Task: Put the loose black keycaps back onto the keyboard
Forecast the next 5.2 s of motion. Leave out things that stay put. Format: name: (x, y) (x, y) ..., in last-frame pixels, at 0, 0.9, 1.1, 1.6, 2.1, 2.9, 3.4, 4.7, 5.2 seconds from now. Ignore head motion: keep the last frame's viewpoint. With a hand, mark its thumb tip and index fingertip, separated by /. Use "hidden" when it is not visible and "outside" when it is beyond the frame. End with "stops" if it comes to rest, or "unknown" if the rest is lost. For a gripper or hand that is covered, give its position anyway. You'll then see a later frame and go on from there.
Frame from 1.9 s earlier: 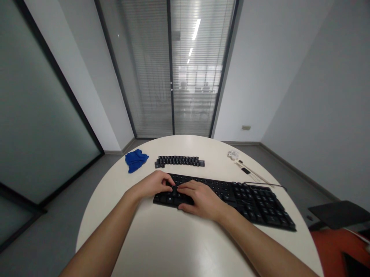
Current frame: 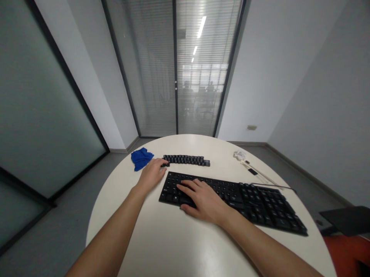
small black keycap: (168, 165) (169, 165) (173, 170) (175, 184) (175, 186) (174, 187) hidden hidden hidden
wide black keycap: (163, 165) (163, 165) (163, 165) (163, 165) (163, 165) (163, 165) hidden (166, 169) (168, 183)
left hand: (165, 168)/(168, 163) (169, 167)/(172, 163) (172, 172)/(175, 169) (171, 186)/(177, 184) (172, 188)/(176, 188) (169, 187)/(173, 189) (168, 169)/(170, 168) (163, 170)/(167, 169) (166, 184)/(170, 185)
right hand: (183, 207)/(177, 186) (182, 209)/(177, 187) (183, 209)/(177, 187) (182, 210)/(178, 190) (183, 209)/(178, 189) (182, 208)/(176, 186) (182, 207)/(175, 187) (177, 202)/(172, 189) (177, 204)/(171, 187)

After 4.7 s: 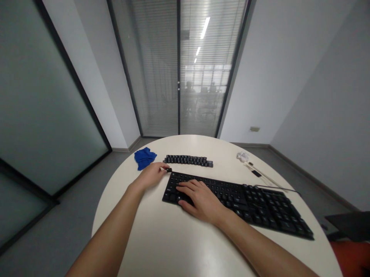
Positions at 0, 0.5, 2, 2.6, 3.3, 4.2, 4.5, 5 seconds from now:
wide black keycap: (169, 169) (171, 183) (171, 184) (172, 183) (172, 184) (173, 184) (173, 184) hidden
left hand: (167, 170)/(170, 169) (170, 184)/(173, 185) (169, 186)/(168, 185) (173, 184)/(168, 182) (173, 185)/(169, 183) (173, 185)/(169, 183) (173, 185)/(169, 183) (163, 164)/(165, 158)
right hand: (180, 202)/(176, 189) (181, 204)/(175, 187) (178, 203)/(172, 188) (183, 192)/(177, 185) (179, 188)/(176, 188) (179, 187)/(178, 188) stops

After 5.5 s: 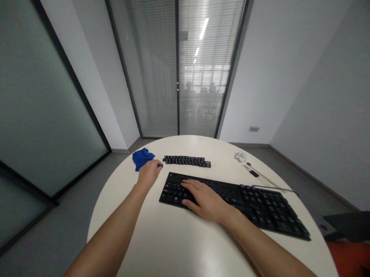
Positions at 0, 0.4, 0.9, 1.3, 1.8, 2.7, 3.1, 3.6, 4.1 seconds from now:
medium-width black keycap: (161, 165) (169, 175) (170, 177) (169, 177) (169, 179) (170, 180) (170, 180) (171, 180) hidden
left hand: (161, 167)/(162, 165) (168, 174)/(171, 176) (168, 180)/(173, 177) (170, 179)/(172, 176) (169, 180)/(169, 179) (170, 182)/(171, 181) (170, 182)/(170, 182) (172, 181)/(168, 178) (167, 168)/(166, 160)

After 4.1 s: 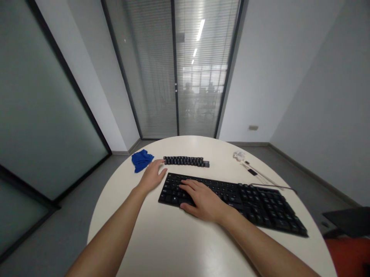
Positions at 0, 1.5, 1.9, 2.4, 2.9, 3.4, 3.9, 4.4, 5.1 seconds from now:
small black keycap: (166, 162) (174, 179) (174, 181) (175, 181) (174, 182) (174, 182) (174, 182) (175, 182) hidden
left hand: (166, 169)/(165, 161) (173, 181)/(176, 179) (173, 183)/(176, 182) (174, 182)/(177, 182) (173, 183)/(176, 184) (173, 180)/(175, 174) (173, 181)/(171, 172) (173, 178)/(170, 167) (168, 169)/(170, 166)

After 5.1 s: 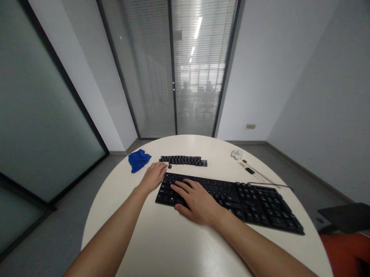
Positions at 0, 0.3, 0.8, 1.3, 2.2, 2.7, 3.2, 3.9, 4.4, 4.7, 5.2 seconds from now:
small black keycap: (170, 166) (173, 169) (173, 169) (178, 170) (183, 177) (181, 183) (174, 181) (175, 181) (175, 181) (174, 182) hidden
left hand: (166, 169)/(168, 166) (166, 168)/(170, 166) (170, 167)/(174, 169) (173, 166)/(180, 174) (184, 177)/(182, 157) (171, 178)/(175, 171) (170, 183)/(171, 183) (170, 182)/(172, 182) (170, 183)/(171, 182) (170, 182)/(172, 182) (168, 169)/(173, 164)
right hand: (177, 206)/(172, 186) (177, 207)/(172, 186) (177, 207)/(172, 187) (185, 184)/(182, 177) (184, 183)/(182, 176) (182, 184)/(183, 183) (176, 185)/(176, 185) (177, 183)/(175, 183) (177, 182)/(175, 183) (177, 184)/(174, 184) (173, 196)/(173, 185)

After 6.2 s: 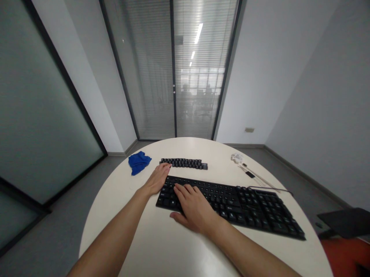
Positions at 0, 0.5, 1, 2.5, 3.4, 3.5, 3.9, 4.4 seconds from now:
small black keycap: (171, 165) (170, 166) (166, 169) (180, 185) stops
left hand: (168, 168)/(172, 166) (167, 168)/(171, 169) (167, 171)/(169, 168) (178, 184)/(181, 184) (177, 187)/(182, 185) (177, 187)/(181, 186) (179, 187)/(183, 185) (179, 187)/(181, 190)
right hand: (171, 214)/(173, 188) (174, 212)/(174, 188) (174, 206)/(175, 185) (182, 189)/(177, 188) (184, 189)/(183, 187) (185, 188)/(182, 188) (185, 187)/(181, 186) (188, 184)/(184, 183)

